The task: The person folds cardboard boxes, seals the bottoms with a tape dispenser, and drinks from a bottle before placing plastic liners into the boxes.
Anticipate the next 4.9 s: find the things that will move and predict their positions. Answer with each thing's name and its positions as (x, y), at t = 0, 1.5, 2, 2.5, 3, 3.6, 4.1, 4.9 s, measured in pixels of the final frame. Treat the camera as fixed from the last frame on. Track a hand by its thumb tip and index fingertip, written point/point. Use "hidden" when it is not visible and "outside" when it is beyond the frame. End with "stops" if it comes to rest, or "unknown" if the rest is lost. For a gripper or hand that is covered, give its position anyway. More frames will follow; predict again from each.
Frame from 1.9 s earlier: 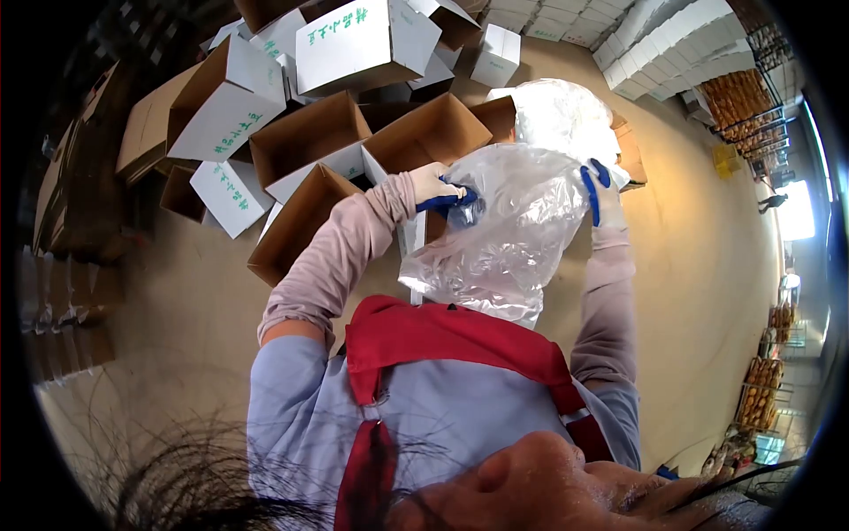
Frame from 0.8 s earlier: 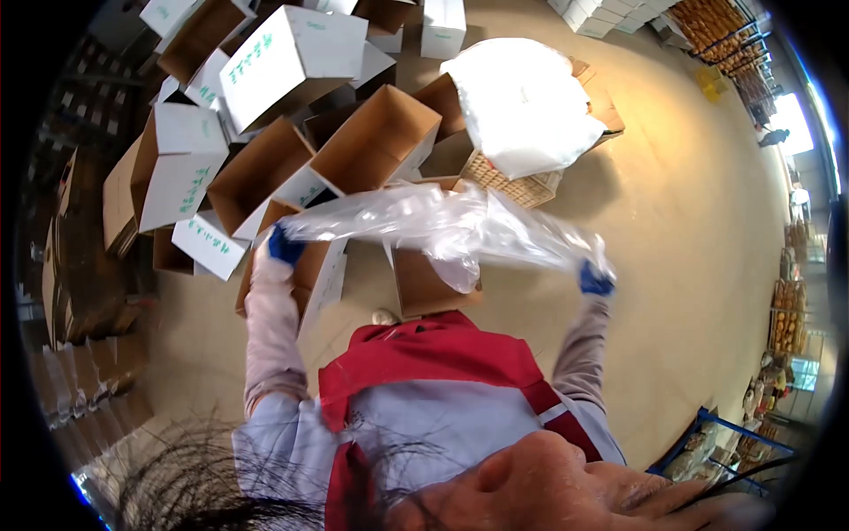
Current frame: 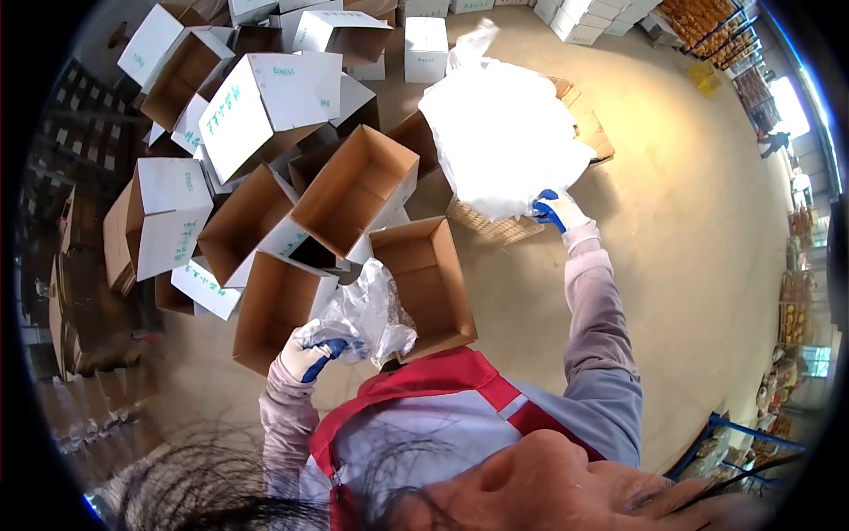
white cardboard box: (422, 285) (422, 285) (422, 285) (422, 285) (422, 285) (422, 285) (422, 285) (431, 302)
clear plastic liner bag: (365, 316) (366, 326) (352, 341) (417, 339) (419, 288) (412, 292) (412, 302) (433, 302)
clear plastic liner bag: (501, 133) (484, 156) stops
left hand: (338, 349)/(344, 329) (327, 344)/(319, 297) (256, 297)/(256, 282) (316, 320)/(319, 315) (354, 254)/(357, 242) (372, 242)/(368, 245) (355, 264)/(358, 272) (375, 344)/(371, 342)
right hand: (537, 198)/(534, 193) (425, 283)/(408, 272) (465, 364)/(459, 341) (536, 287)/(529, 278) (478, 224)/(471, 222) (458, 249)/(455, 251) (445, 255)/(445, 261) (468, 343)/(467, 344)

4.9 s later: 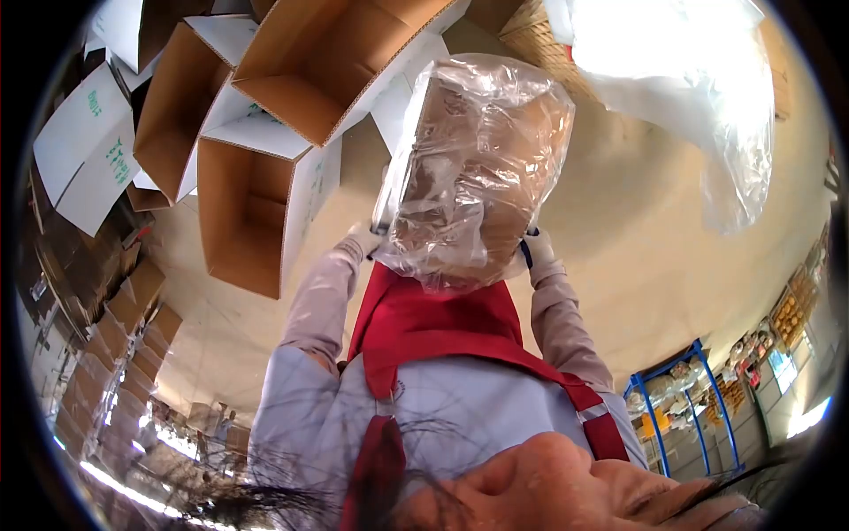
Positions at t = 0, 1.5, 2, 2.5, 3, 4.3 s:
white cardboard box: (471, 173) (430, 157) (430, 216) (374, 310) (342, 326) (308, 342)
white cardboard box: (261, 212) (261, 212) (261, 212) (261, 212) (248, 205) (348, 307)
clear plastic liner bag: (474, 173) (454, 130) (455, 188) (387, 288) (351, 315) (308, 343)
left hand: (387, 237)/(381, 228) (457, 246)/(449, 235) (348, 305)/(330, 293) (370, 337)/(374, 322) (371, 351)/(367, 346) (340, 362)/(338, 358)
right hand: (512, 237)/(510, 233) (491, 168)/(494, 167) (496, 233)/(499, 228) (439, 274)/(450, 252) (291, 235)/(270, 217) (390, 340)/(377, 325)

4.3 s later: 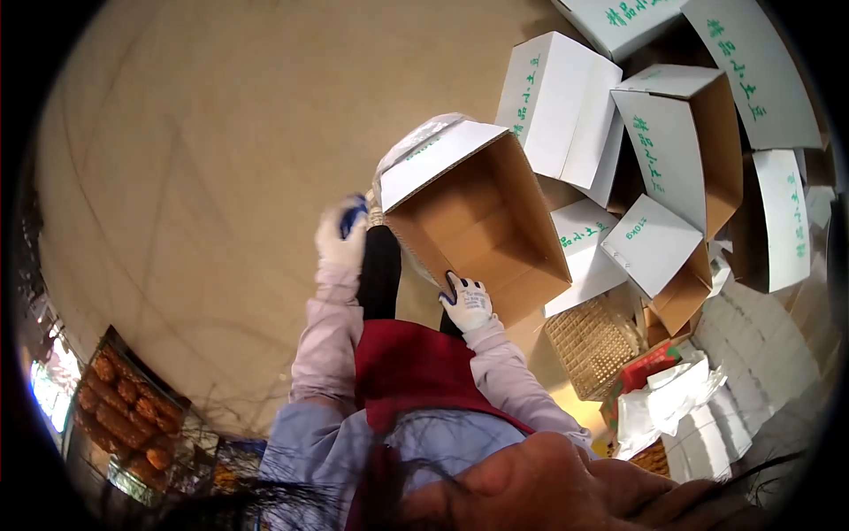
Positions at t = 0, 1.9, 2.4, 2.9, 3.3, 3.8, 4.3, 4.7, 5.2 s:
white cardboard box: (478, 223) (521, 175) stops
clear plastic liner bag: (666, 396) (695, 461) (682, 416) (650, 407) (656, 419) (641, 411) (652, 364) (631, 309) (533, 276)
left hand: (391, 223)/(379, 204) (659, 347)/(667, 322) (668, 342)/(656, 329) (682, 391)/(679, 384) (679, 428)/(684, 412) (657, 409)/(663, 394) (641, 401)/(656, 373) (613, 347)/(631, 290) (424, 238)/(430, 221)
right hand: (449, 298)/(461, 274) (689, 491)/(694, 487) (643, 528)/(655, 519) (624, 472)/(627, 464) (686, 470)/(713, 459) (720, 431)/(722, 412) (658, 406)/(662, 391) (688, 339)/(689, 325) (625, 297)/(627, 278)

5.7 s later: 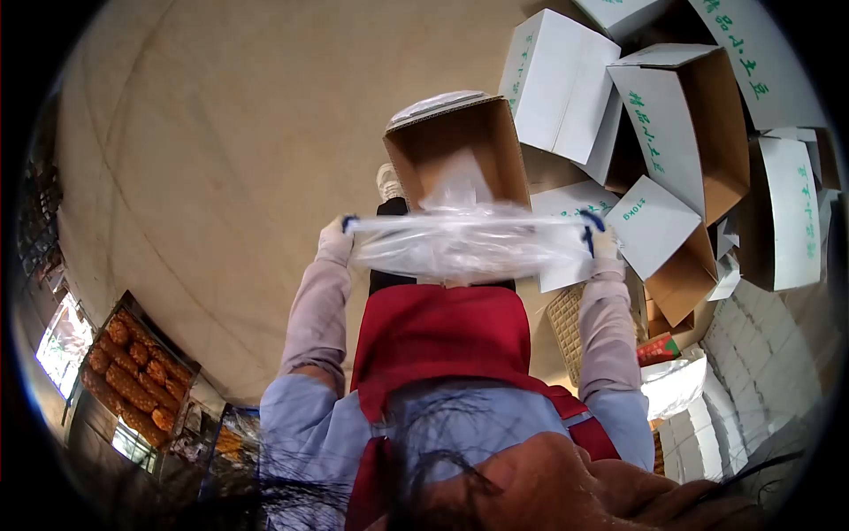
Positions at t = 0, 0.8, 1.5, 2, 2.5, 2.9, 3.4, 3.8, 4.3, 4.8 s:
white cardboard box: (458, 159) (461, 173) (431, 180) (435, 169) (446, 170) (437, 128) (458, 121) stops
white cardboard box: (663, 246) (663, 246) (663, 246) (662, 256) (640, 226) (578, 263) (509, 209) (523, 244) (527, 278) (588, 342)
clear plastic liner bag: (467, 239) (461, 175) (430, 181) (435, 169) (446, 170) (439, 123) (457, 120) stops
left hand: (349, 214)/(352, 211) (424, 249)/(415, 241) (395, 226)/(399, 214) (355, 193)/(338, 159) (426, 223)/(435, 188) (390, 216)/(417, 201) (425, 225)/(420, 207) (460, 136)/(453, 104) (428, 103)/(425, 72) (559, 301)/(577, 279)
right hand: (586, 223)/(587, 208) (524, 213)/(529, 211) (536, 238)/(535, 232) (644, 255)/(649, 250) (625, 293)/(631, 275) (583, 418)/(605, 393) (458, 294)/(473, 277) (537, 302)/(589, 305) (559, 304)/(587, 303) (677, 395)/(682, 395)

